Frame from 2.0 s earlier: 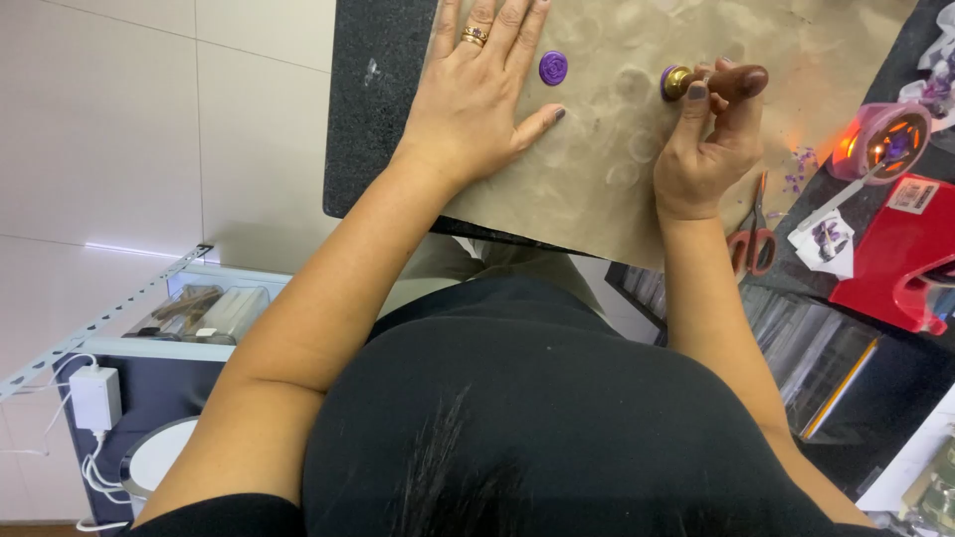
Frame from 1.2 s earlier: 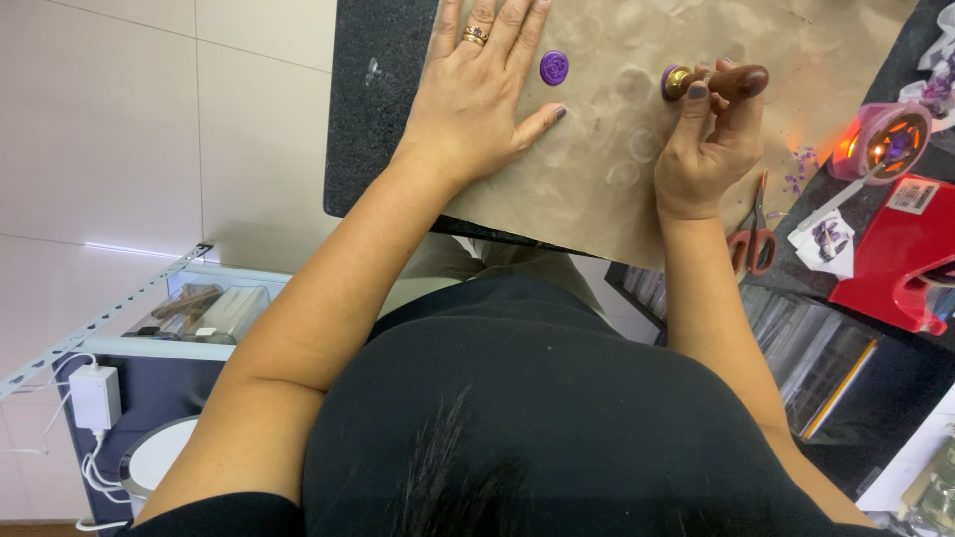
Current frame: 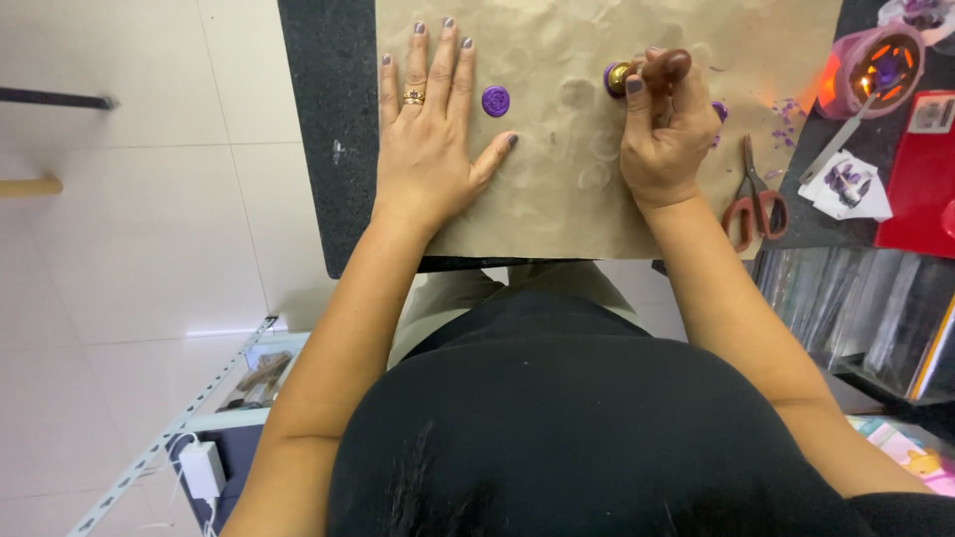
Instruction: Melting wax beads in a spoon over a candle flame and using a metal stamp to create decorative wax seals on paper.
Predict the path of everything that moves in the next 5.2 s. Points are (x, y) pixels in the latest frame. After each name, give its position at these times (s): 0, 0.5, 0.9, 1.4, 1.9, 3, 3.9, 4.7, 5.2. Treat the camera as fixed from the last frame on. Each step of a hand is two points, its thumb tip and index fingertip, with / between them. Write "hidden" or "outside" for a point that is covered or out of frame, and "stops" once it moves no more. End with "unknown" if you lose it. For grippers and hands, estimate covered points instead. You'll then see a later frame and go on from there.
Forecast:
wooden-handled brass wax stamp: (651, 72) (649, 73) (649, 72) (650, 69) (675, 40) stops
small purple wax seal: (495, 101) (495, 101) (495, 101) (495, 101) (495, 101) (495, 101) (495, 101) (494, 82) (507, 75)
left hand: (516, 131)/(467, 42) (517, 131)/(468, 42) (518, 131)/(469, 42) (522, 130)/(472, 40) (527, 118)/(481, 28) (527, 127)/(479, 36) (532, 102)/(497, 21) (516, 145)/(473, 55) (527, 137)/(478, 40)
right hand: (640, 79)/(649, 58) (643, 75)/(651, 59) (642, 75)/(652, 57) (624, 87)/(667, 45) (637, 162)/(678, 119) (681, 165)/(675, 173) (640, 166)/(642, 161) (510, 84)/(504, 79) (521, 83)/(510, 67)

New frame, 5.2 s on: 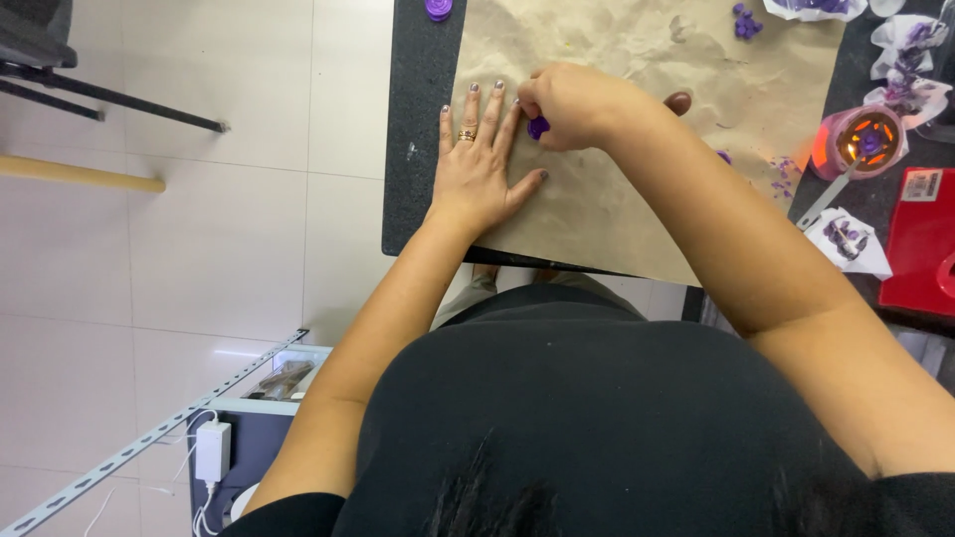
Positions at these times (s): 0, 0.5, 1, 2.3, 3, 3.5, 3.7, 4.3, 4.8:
small purple wax seal: (537, 128) (537, 127) (541, 127) hidden hidden (627, 198) (633, 198) (663, 206) (732, 175)
left hand: (545, 171)/(516, 96) (535, 162)/(474, 94) (531, 138)/(514, 134) (527, 144)/(534, 112) (503, 174)/(454, 94) (621, 211)/(628, 176) (628, 207)/(632, 191) (661, 214)/(662, 201) (726, 172)/(724, 164)
right hand: (547, 134)/(540, 121) (554, 131)/(542, 130) (558, 135)/(551, 119) (557, 119)/(547, 113) (608, 178)/(605, 174) (767, 266)/(779, 246) (767, 269)/(783, 240) (756, 274)/(776, 240) (746, 236)/(736, 220)

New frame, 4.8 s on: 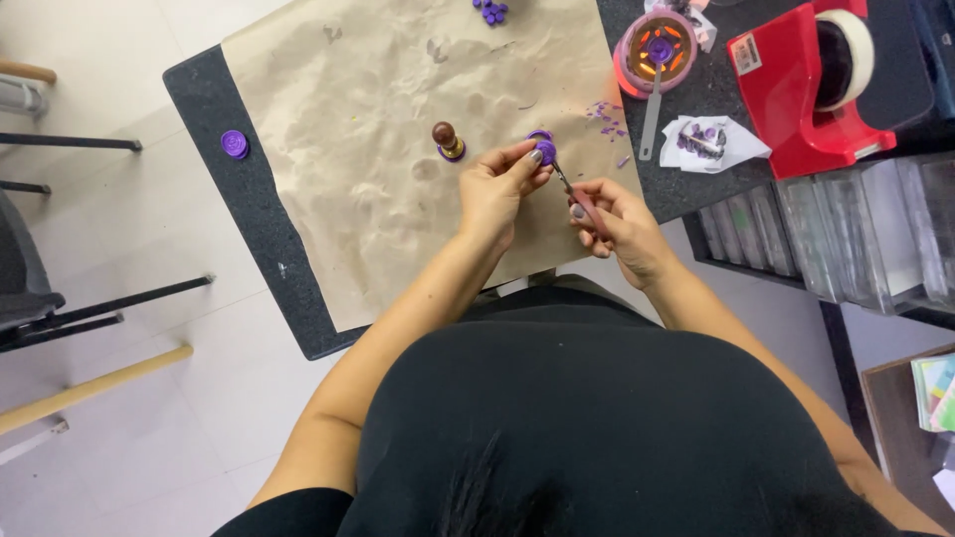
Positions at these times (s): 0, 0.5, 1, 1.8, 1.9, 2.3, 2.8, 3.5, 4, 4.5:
small purple wax seal: (545, 152) (551, 156) (560, 180) (563, 165) (559, 163) (556, 169) (542, 175) (546, 181) (540, 173) (538, 175)
red-handled scissors: (580, 201) (581, 204) (605, 214) (614, 201) (602, 203) (582, 217) (577, 221) (574, 229) (588, 211) (597, 185)
left hand: (536, 154)/(535, 144) (539, 161)/(529, 139) (557, 182)/(569, 165) (556, 170)/(561, 155) (553, 168)/(555, 153) (546, 173)/(547, 165) (534, 180)/(533, 175) (540, 180)/(539, 178) (527, 181)/(532, 174) (543, 182)/(543, 165)
right hand: (573, 208)/(569, 191) (569, 212)/(571, 193) (602, 227)/(594, 210) (617, 208)/(604, 199) (613, 213)/(599, 202) (575, 220)/(574, 208) (577, 225)/(575, 217) (570, 232)/(569, 221) (592, 221)/(597, 195) (577, 206)/(597, 198)

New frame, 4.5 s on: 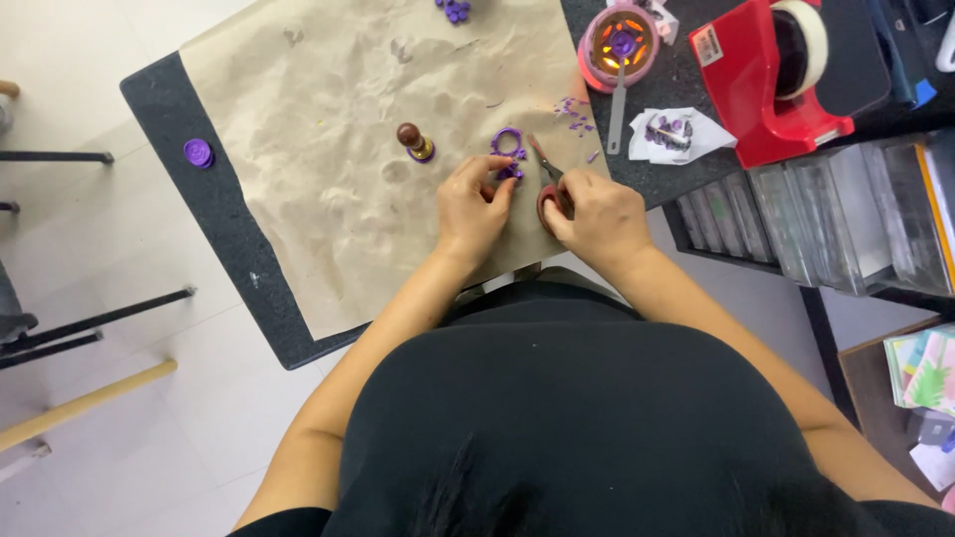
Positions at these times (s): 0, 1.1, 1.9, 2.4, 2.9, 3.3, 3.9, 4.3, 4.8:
red-handled scissors: (554, 182) (612, 189) stops
small stirring stick: (668, 134) (670, 132) (668, 127) (686, 99) (683, 77) (640, 38) stops
left hand: (512, 180)/(510, 163) (634, 219)/(653, 164) (637, 238)/(654, 167) (643, 235)/(647, 160) (623, 122)/(610, 117) (620, 115)/(622, 131) (616, 122)/(625, 133) (613, 123)/(625, 120) (618, 118)/(629, 127)
right hand: (546, 202)/(565, 194) (686, 139)/(687, 136) (680, 104)/(687, 116) (711, 92)/(703, 91) (700, 78)/(695, 77) (656, 34)/(658, 31) (659, 43)/(662, 45) (647, 54)/(654, 56) (657, 47)/(661, 52)

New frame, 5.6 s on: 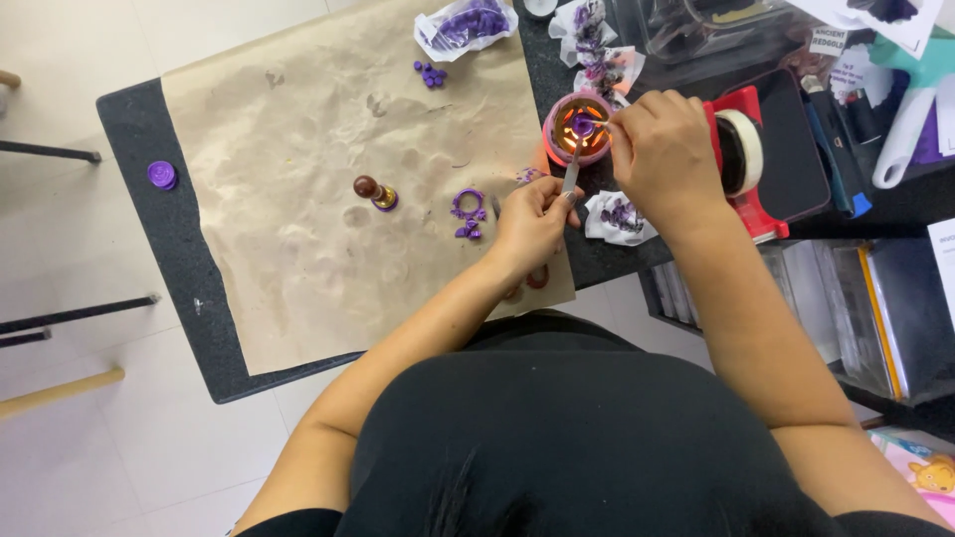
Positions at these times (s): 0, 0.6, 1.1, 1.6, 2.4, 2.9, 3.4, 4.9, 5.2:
right hand: (612, 128)/(616, 134) (614, 127)/(618, 134) (606, 133)/(608, 135) (609, 133)/(615, 134) (602, 131)/(611, 134) (619, 120)/(628, 142) (603, 131)/(617, 135) (610, 126)/(616, 135) (632, 117)/(633, 126)

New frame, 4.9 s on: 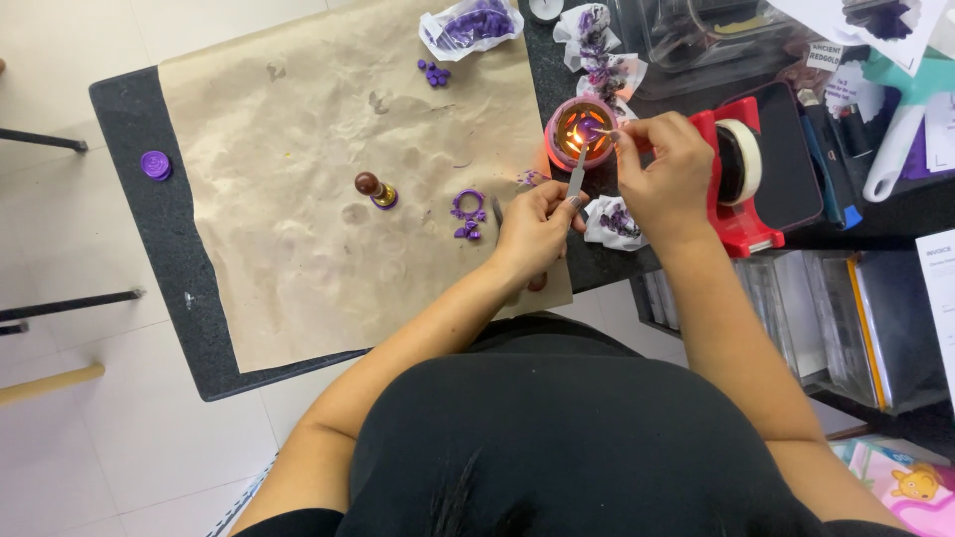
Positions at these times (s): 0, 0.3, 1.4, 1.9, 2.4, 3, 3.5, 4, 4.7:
metal wax melting spoon: (577, 175) (577, 174) (577, 174) (578, 175) (576, 175) (577, 176) (579, 178) (601, 217) (611, 253)
small stirring stick: (604, 131) (616, 125) (600, 140) (602, 136) (618, 127) (604, 135) (611, 139) (632, 190) (649, 224)
left hand: (573, 198)/(587, 197) (573, 199)/(586, 198) (573, 198)/(586, 199) (573, 199)/(587, 197) (572, 199)/(586, 197) (571, 201)/(585, 199) (576, 203)/(591, 201) (591, 243)/(604, 245) (601, 275)/(611, 277)
right hand: (616, 130)/(621, 139) (637, 122)/(638, 131) (605, 139)/(613, 147) (611, 137)/(615, 143) (637, 124)/(638, 130) (610, 135)/(616, 142) (620, 141)/(624, 147) (643, 192)/(648, 198) (660, 225)/(662, 232)

